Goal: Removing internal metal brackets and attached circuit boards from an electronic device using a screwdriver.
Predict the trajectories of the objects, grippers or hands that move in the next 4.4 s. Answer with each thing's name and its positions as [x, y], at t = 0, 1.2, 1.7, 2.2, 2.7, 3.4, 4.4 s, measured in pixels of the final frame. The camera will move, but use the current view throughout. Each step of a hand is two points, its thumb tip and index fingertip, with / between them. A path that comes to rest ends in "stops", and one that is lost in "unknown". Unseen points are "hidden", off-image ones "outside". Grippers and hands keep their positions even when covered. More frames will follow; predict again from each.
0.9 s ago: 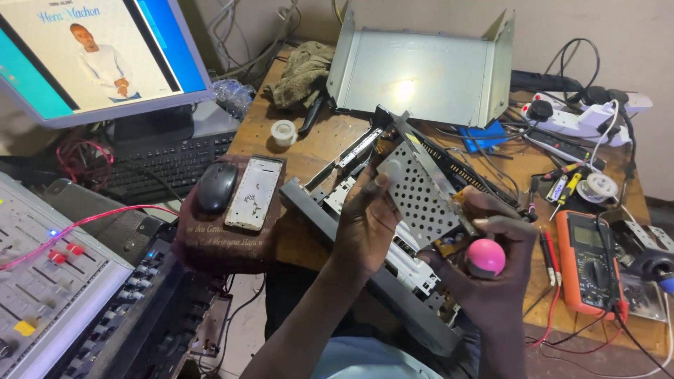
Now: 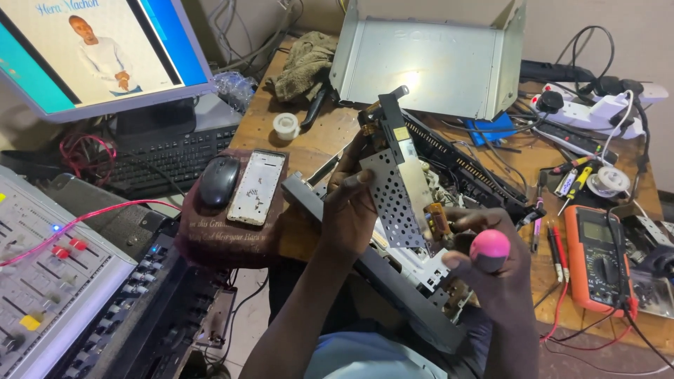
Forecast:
perforated metal bracket with circuit board: [402, 184] [426, 183] [427, 191] [430, 199] [411, 186] [411, 200] [291, 139]
pink-handled screwdriver: [489, 252] [468, 229] [475, 226] [477, 230] [446, 230] [448, 236] [326, 108]
left hand: [366, 177]/[366, 131] [412, 206]/[389, 143] [408, 173]/[416, 137] [409, 186]/[416, 152] [372, 172]/[381, 161] [367, 193]/[372, 165] [285, 170]/[250, 134]
right hand: [445, 258]/[463, 228] [422, 244]/[440, 207] [450, 242]/[450, 201] [438, 249]/[445, 232] [429, 251]/[443, 191] [430, 235]/[446, 204] [343, 125]/[313, 98]

